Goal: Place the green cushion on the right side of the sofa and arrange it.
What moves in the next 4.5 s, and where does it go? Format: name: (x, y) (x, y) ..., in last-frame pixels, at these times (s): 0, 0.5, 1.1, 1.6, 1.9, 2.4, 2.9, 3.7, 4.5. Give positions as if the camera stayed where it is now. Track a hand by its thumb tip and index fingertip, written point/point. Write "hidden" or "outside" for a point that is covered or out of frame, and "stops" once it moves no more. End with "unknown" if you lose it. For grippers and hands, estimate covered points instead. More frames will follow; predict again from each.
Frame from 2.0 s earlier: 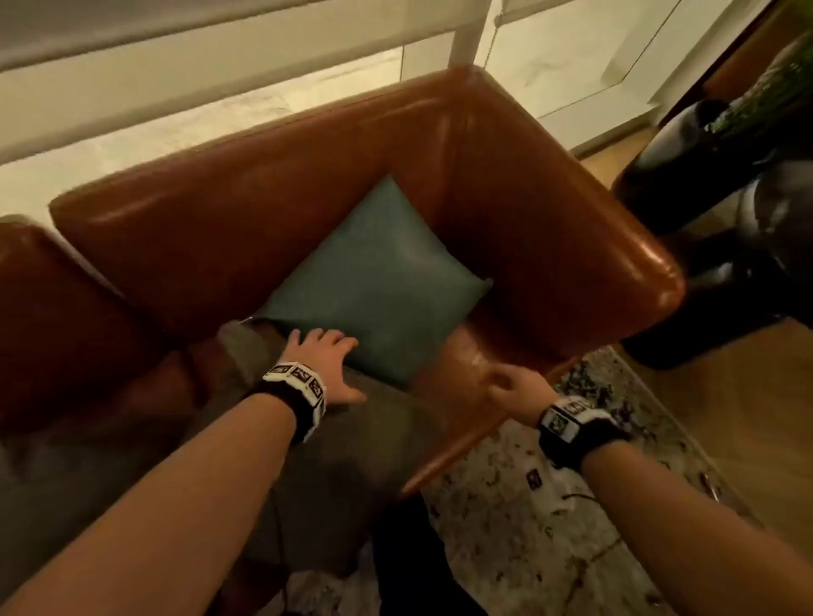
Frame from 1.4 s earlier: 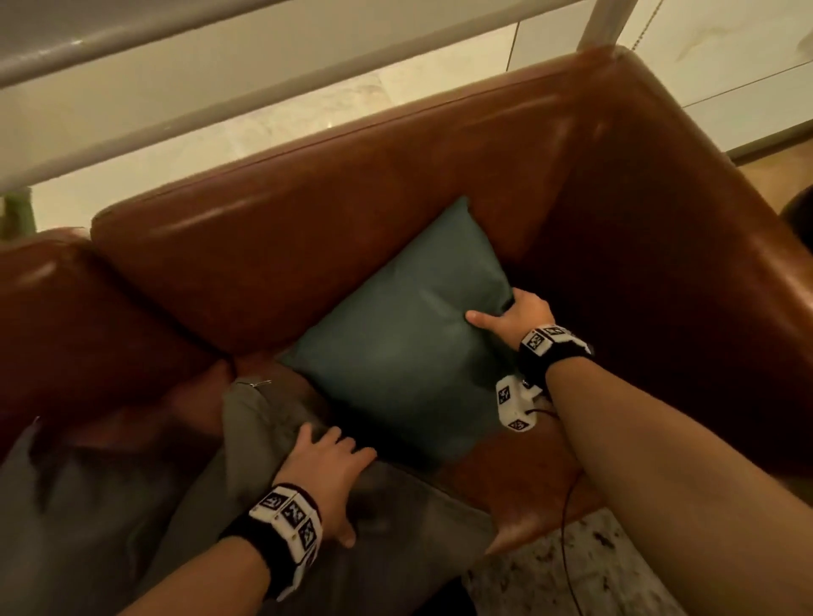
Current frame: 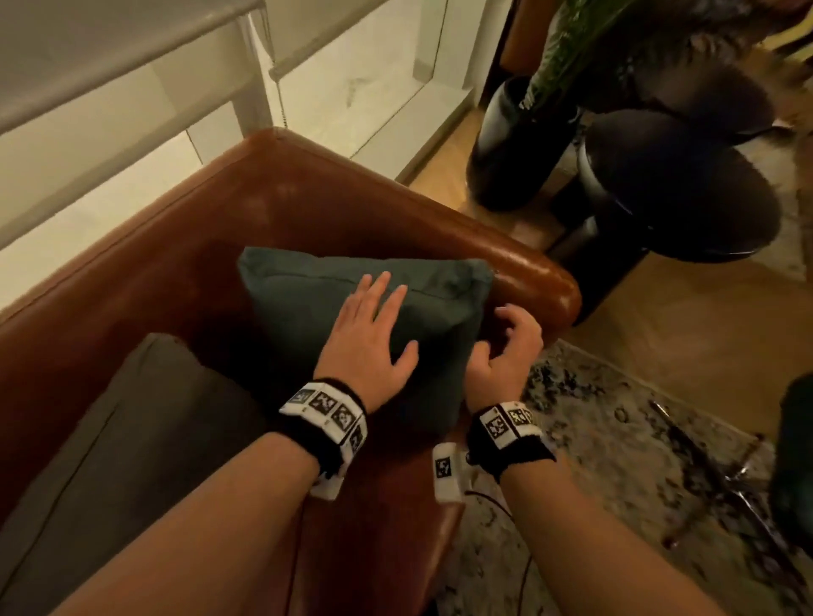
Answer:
green cushion: (366, 333) (389, 317) (407, 346) (385, 332) (385, 332) hidden hidden hidden hidden
left hand: (419, 342)/(401, 282) (400, 217)/(393, 250) (295, 277)/(285, 275) (185, 475)/(209, 447) outside outside unknown
right hand: (484, 342)/(500, 305) (514, 359)/(515, 365) (528, 320)/(525, 323) (367, 359)/(357, 332) outside outside outside outside outside

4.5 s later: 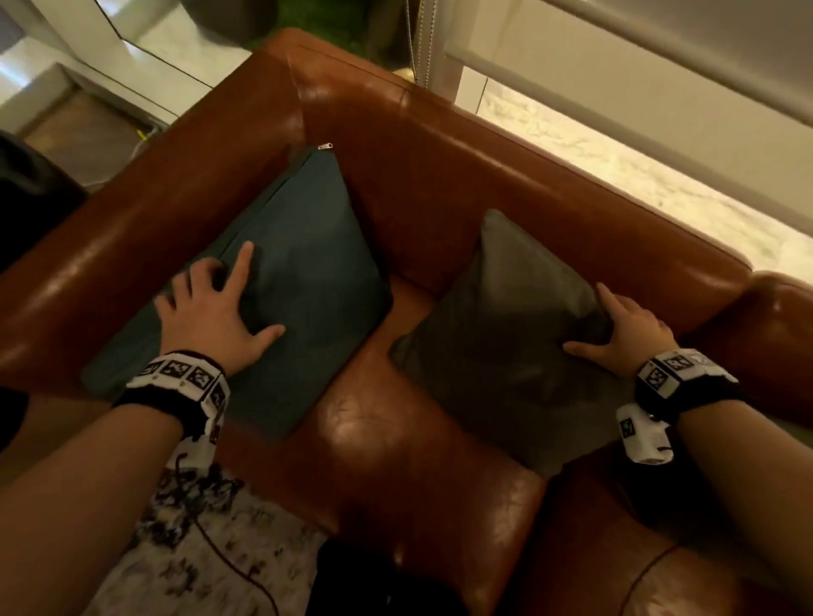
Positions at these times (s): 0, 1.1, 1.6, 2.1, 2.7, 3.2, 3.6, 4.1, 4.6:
green cushion: (273, 295) (265, 313) (255, 323) (270, 318) (269, 320) (255, 320) (259, 311) stops
gray cushion: (521, 349) (378, 350) stops
left hand: (282, 328)/(247, 248) (103, 383)/(132, 388) (56, 424)/(95, 417) (146, 323)/(121, 333) (189, 288)/(148, 279) (224, 323)/(183, 290) (202, 337)/(161, 306) (223, 320)/(186, 292) (247, 258)/(207, 234)
right hand: (561, 344)/(594, 281) (317, 161)/(322, 168) (293, 154)/(292, 184) (257, 185)/(280, 188) (193, 238)/(211, 230) (227, 294)/(202, 264) (300, 248)/(297, 205) (360, 283)/(375, 272) (363, 256)/(363, 262)

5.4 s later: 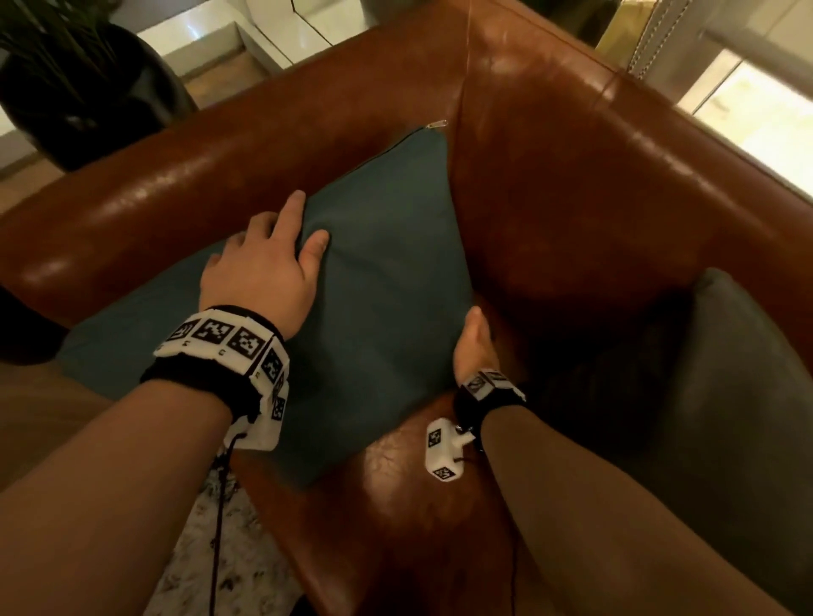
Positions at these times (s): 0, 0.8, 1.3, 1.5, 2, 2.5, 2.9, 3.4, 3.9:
green cushion: (324, 311) (301, 332) (305, 336) (310, 335) (320, 329) (299, 336) (291, 343) (312, 329) (311, 338)
left hand: (325, 232)/(300, 191) (253, 288)/(227, 251) (117, 370)/(181, 351) (194, 416)/(195, 384) (253, 465)/(252, 441) (256, 513)/(254, 523) (88, 319)/(142, 324) (80, 302)/(129, 361) (73, 324)/(62, 352)
right hand: (477, 307)/(473, 309) (239, 264)/(232, 237) (172, 324)/(157, 288) (170, 296)/(178, 254) (80, 317)/(126, 294) (160, 251)/(200, 271) (200, 290)/(198, 254) (178, 303)/(180, 271) (357, 160)/(392, 185)

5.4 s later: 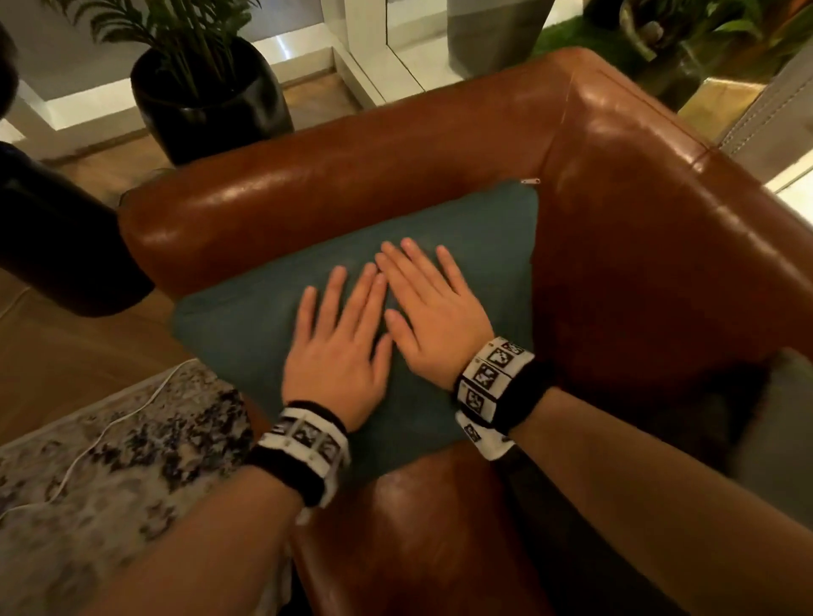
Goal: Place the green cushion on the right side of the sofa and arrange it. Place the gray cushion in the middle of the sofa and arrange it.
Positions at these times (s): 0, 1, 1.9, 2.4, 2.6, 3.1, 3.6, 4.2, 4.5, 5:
green cushion: (387, 328) (389, 328) (383, 329) (369, 364) (384, 349) (384, 346) (379, 342) (732, 510) stops
gray cushion: (686, 489) (686, 489) (686, 489) (686, 489) (686, 489) (686, 489) (686, 489) (686, 489) (684, 541) (666, 522)
left hand: (389, 338)/(379, 282) (411, 427)/(416, 385) (389, 460)/(405, 464) (378, 327)/(382, 285) (325, 302)/(302, 259) (252, 286)/(235, 270) (188, 296)/(203, 327) outside outside (760, 357)/(701, 370)
right hand: (391, 311)/(382, 259) (464, 354)/(492, 317) (455, 425)/(435, 440) (439, 276)/(420, 247) (438, 257)/(435, 216) (494, 184)/(509, 188) (515, 168)/(518, 208) outside outside outside

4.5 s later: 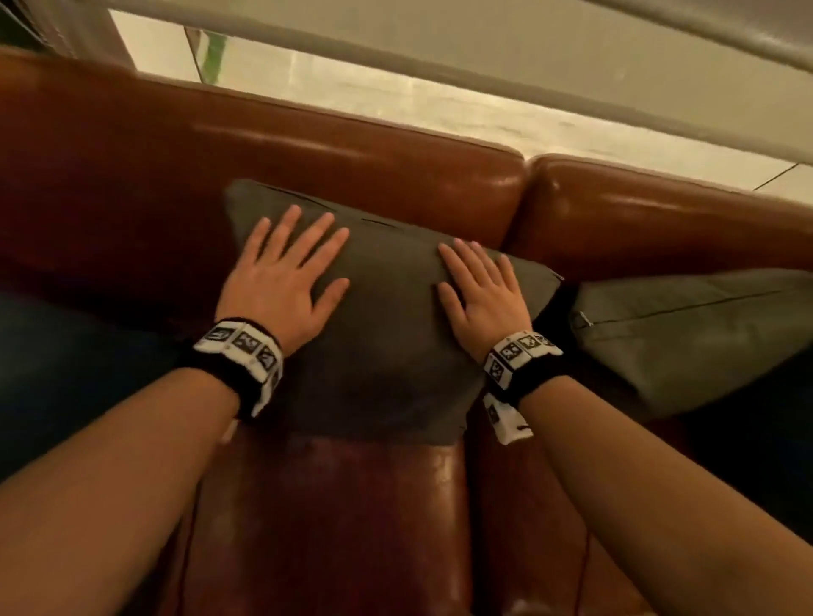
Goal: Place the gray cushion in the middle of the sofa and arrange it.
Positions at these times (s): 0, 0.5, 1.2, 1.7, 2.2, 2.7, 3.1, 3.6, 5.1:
gray cushion: (384, 318) (374, 319) (365, 340) (367, 338) (374, 336) (368, 334) (372, 334) (367, 333) (364, 326)
left hand: (339, 282)/(336, 235) (200, 209)/(212, 242) (364, 251)/(328, 238) (251, 213)/(227, 215) (238, 247)/(186, 204) (192, 208)/(211, 248) (243, 279)/(249, 302) (242, 330)/(254, 343) (188, 200)/(178, 229)
right hand: (441, 285)/(443, 248) (561, 255)/(553, 274) (383, 255)/(415, 259) (515, 244)/(521, 262) (521, 300)/(543, 285) (536, 281)/(517, 295) (501, 324)/(495, 323) (484, 357)/(483, 361) (538, 251)/(522, 287)

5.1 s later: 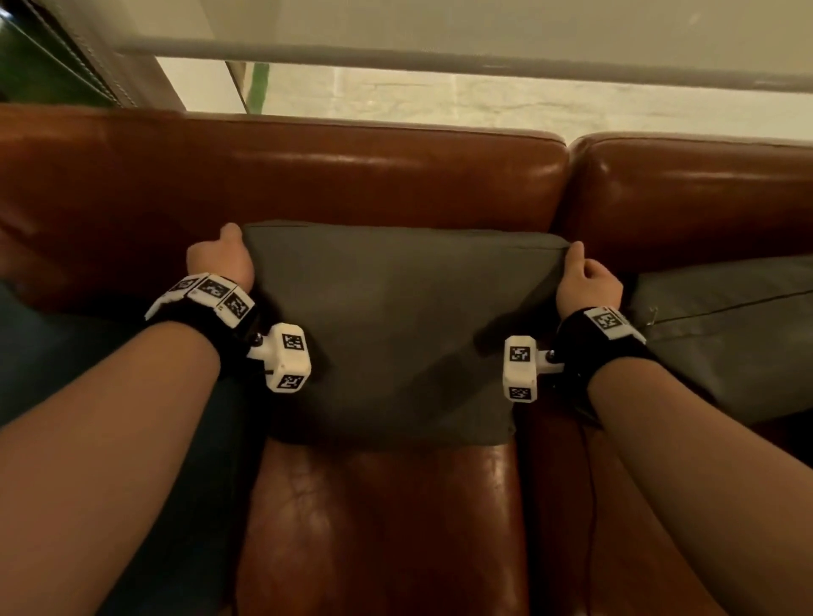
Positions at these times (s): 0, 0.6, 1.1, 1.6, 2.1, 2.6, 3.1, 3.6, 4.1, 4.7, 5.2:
gray cushion: (400, 333) (403, 343) (405, 343) (413, 351) (409, 353) (414, 346) (409, 343) (410, 343) (406, 338) (409, 326) (404, 353)
left hand: (229, 228)/(225, 253) (290, 231)/(271, 238) (273, 207)/(246, 239) (287, 251)/(272, 248) (367, 297)/(356, 264) (432, 319)/(430, 272) (380, 358)/(385, 307) (380, 386)/(389, 342) (379, 441)/(388, 406) (338, 494)/(368, 454) (425, 349)/(428, 296)
right hand: (582, 244)/(565, 283) (513, 246)/(534, 274) (534, 229)/(572, 259) (531, 248)/(543, 253) (454, 293)/(460, 255) (436, 292)/(437, 256) (456, 342)/(458, 296) (458, 369)/(466, 327) (438, 440)/(434, 408) (493, 485)/(460, 455) (433, 332)/(429, 288)

